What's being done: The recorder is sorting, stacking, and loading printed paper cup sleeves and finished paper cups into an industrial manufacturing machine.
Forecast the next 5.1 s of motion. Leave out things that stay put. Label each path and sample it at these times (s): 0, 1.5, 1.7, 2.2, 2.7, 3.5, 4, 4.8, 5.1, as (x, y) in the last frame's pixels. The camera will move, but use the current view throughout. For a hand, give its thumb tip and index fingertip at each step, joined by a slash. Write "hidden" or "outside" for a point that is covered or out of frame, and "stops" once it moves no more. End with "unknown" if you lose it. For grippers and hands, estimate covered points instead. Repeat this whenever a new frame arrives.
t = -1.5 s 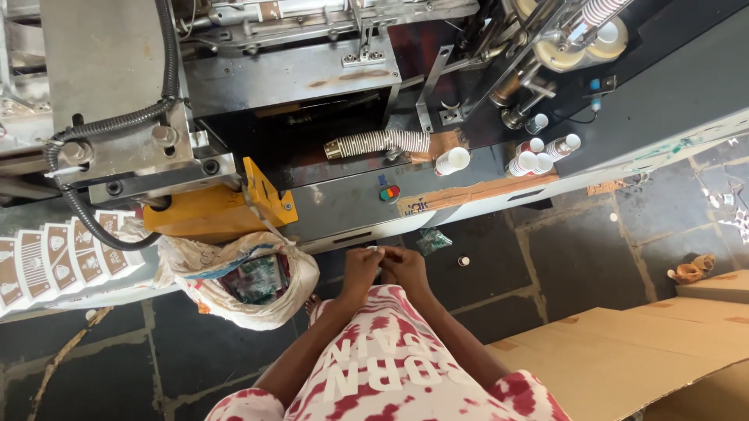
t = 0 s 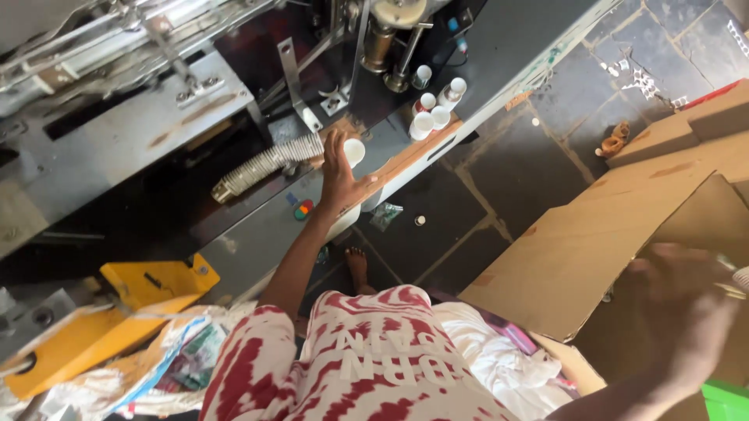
short stack of paper cups: (351, 153) (339, 208) (318, 190) hidden hidden hidden hidden hidden hidden
long stack of printed paper cups: hidden hidden (287, 91) (221, 255) (210, 257) (259, 202) (267, 200) (242, 205) (242, 205)
left hand: (375, 176)/(344, 134) (357, 229)/(321, 183) (338, 218)/(285, 170) (214, 276)/(209, 248) (264, 252)/(238, 225) (317, 186)/(310, 166) (313, 186)/(310, 163) (283, 300)/(279, 298) (244, 310)/(241, 300)
right hand: (646, 270)/(673, 265) outside (324, 142)/(331, 49) (275, 225)/(275, 229) (311, 175)/(303, 182) (397, 47)/(391, 55) (363, 92)/(360, 99) (331, 147)/(326, 149) (348, 163)/(346, 167)

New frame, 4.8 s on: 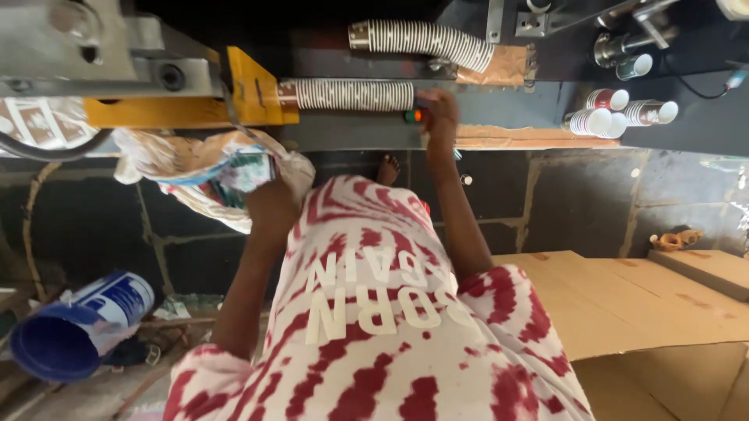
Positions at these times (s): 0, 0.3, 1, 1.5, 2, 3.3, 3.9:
clear plastic sleeve with green print: hidden hidden (247, 172) (73, 217) (344, 191) (374, 190) (365, 224)
left hand: (290, 197)/(287, 192) (249, 173)/(252, 162) (223, 194)/(219, 182) (145, 214)/(140, 209) (280, 228)/(280, 221) (343, 191)/(351, 186) (344, 281)/(359, 260)
right hand: (439, 96)/(433, 92) (440, 123)/(435, 125) (269, 189)/(260, 188) (238, 211)/(216, 158) (413, 133)/(385, 131) (345, 239)/(348, 233) (518, 209)/(531, 155)

